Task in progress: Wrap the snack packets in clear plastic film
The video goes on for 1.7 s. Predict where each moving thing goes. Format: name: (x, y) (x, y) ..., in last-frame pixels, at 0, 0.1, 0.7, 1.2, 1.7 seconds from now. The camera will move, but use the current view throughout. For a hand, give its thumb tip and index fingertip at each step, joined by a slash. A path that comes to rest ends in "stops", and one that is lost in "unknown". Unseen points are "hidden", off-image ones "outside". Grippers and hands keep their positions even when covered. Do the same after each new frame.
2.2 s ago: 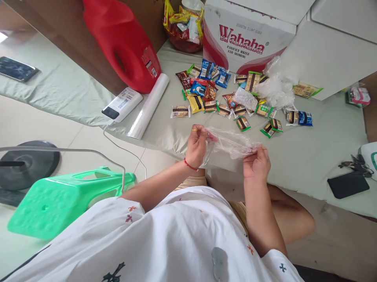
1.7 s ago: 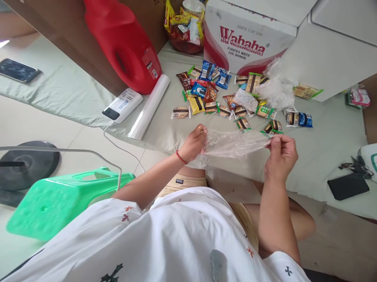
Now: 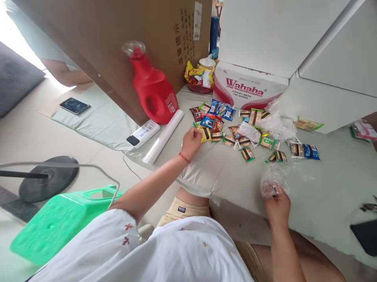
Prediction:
clear plastic film sheet: (274, 180) (285, 182) (284, 180) (284, 180) (277, 177)
translucent red plastic bowl: (200, 85) (200, 85) (198, 87) (219, 95) (247, 76)
white biscuit stick packets: hidden hidden hidden (213, 93) (250, 116)
left hand: (202, 131)/(201, 135) (199, 105)/(199, 106) (198, 97)/(198, 94) (207, 111)/(202, 106) (224, 98)/(220, 103)
right hand: (264, 183)/(263, 184) (269, 183)/(267, 183) (263, 182)/(264, 184) (265, 181)/(264, 182) (259, 180)/(257, 178)

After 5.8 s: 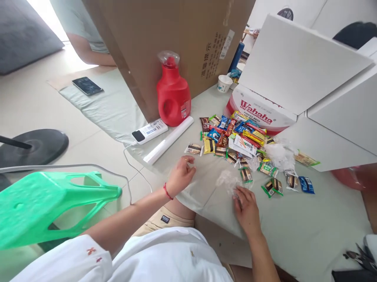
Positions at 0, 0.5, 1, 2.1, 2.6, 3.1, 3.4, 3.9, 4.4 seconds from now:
clear plastic film sheet: (230, 182) (220, 182) (222, 200) (225, 219) (226, 205) (219, 197) (216, 202) (232, 211) (225, 211)
left hand: (196, 168)/(195, 162) (218, 174)/(222, 179) (218, 198)/(214, 189) (227, 191)/(221, 192) (218, 171)/(214, 177) (213, 171)/(211, 175) (208, 169)/(208, 173) (217, 173)/(214, 179) (213, 168)/(206, 175)
right hand: (234, 198)/(231, 190) (233, 200)/(232, 192) (244, 220)/(239, 212) (243, 205)/(244, 207) (238, 219)/(232, 192) (225, 208)/(228, 195) (223, 203)/(224, 202) (224, 209)/(224, 205) (247, 223)/(246, 225)

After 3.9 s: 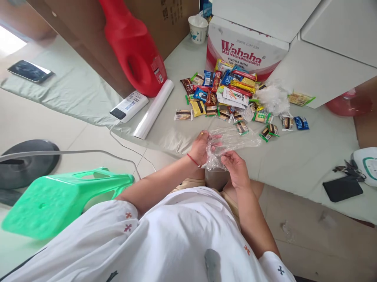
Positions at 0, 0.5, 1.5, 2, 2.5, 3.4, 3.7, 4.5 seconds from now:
clear plastic film sheet: (227, 146) (221, 150) (238, 162) (245, 159) (245, 152) (236, 153) stops
white biscuit stick packets: (233, 96) (233, 96) (233, 96) (233, 96) (233, 96) (259, 97) (249, 150) (243, 147)
left hand: (210, 128)/(209, 135) (205, 125)/(201, 134) (227, 147)/(228, 143) (225, 147)/(224, 133) (221, 147)/(221, 131) stops
right hand: (224, 156)/(223, 155) (247, 163)/(247, 166) (266, 166)/(264, 169) (280, 167)/(277, 169) (270, 135)/(271, 136) (253, 103)/(256, 96) (250, 149)/(248, 144) (238, 152)/(253, 143)

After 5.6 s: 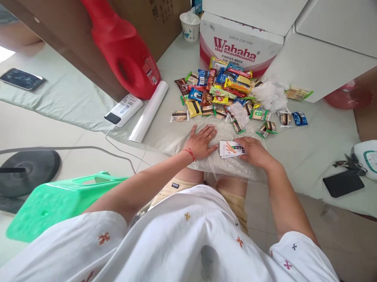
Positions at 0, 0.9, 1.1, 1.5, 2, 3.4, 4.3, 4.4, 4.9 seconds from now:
light green snack packet: hidden hidden hidden (216, 94) (231, 137) (225, 146) (228, 149) stops
right hand: (241, 155)/(233, 140) (244, 108)/(244, 109) (234, 97)/(234, 98) (217, 92)/(217, 90) (234, 136)/(230, 137) (234, 155)/(230, 143) (236, 156)/(233, 145) (241, 154)/(238, 144) (245, 147)/(239, 145)

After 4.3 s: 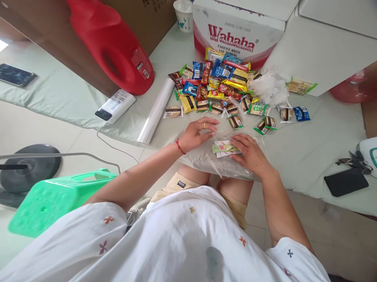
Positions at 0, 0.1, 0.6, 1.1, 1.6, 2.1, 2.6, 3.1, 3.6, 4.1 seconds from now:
clear plastic film sheet: (225, 154) (224, 157) (226, 158) (229, 158) (239, 159) (230, 152) (226, 147) (233, 147) (239, 151) (240, 151)
white biscuit stick packets: (227, 152) (227, 152) (228, 151) (233, 146) (235, 147) (230, 147) (227, 147) (231, 146) stops
light green snack packet: (224, 146) (224, 147) (225, 145) (227, 146) (232, 148) (230, 147) (226, 144) (225, 146) (231, 147) (233, 147)
left hand: (217, 133)/(217, 134) (218, 143)/(217, 143) (208, 144)/(207, 145) (203, 142)/(207, 136) (218, 163)/(227, 155) (222, 170)/(228, 154) (208, 140)/(207, 142) (207, 145)/(207, 146) (218, 143)/(219, 146) (222, 149)/(224, 149)
right hand: (232, 154)/(228, 142) (236, 151)/(233, 142) (240, 144)/(234, 142) (238, 160)/(231, 157) (234, 181)/(231, 171) (242, 146)/(237, 145) (241, 142)/(238, 140) (225, 156)/(217, 147) (226, 157)/(218, 150) (269, 149)/(275, 143)

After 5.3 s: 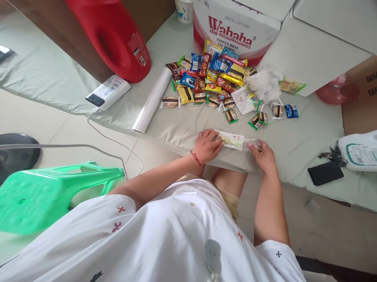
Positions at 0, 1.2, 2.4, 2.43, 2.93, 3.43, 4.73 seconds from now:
clear plastic film sheet: (237, 143) (230, 137) (222, 139) (222, 138) (216, 144) (218, 147) (343, 82)
white biscuit stick packets: (230, 140) (230, 136) (222, 139) (222, 139) (216, 144) (218, 147) (343, 82)
light green snack packet: (230, 140) (229, 138) (221, 137) (220, 137) hidden hidden hidden
left hand: (222, 143)/(221, 142) (221, 140)/(228, 140) (220, 133)/(221, 129) (220, 133)/(220, 129) (223, 131)/(227, 130) (219, 133)/(226, 122) (189, 130)/(192, 131)
right hand: (248, 143)/(253, 142) (223, 146)/(224, 137) (225, 141)/(220, 130) (225, 141)/(219, 130) (220, 139)/(213, 144) (219, 153)/(216, 150) (263, 113)/(263, 115)

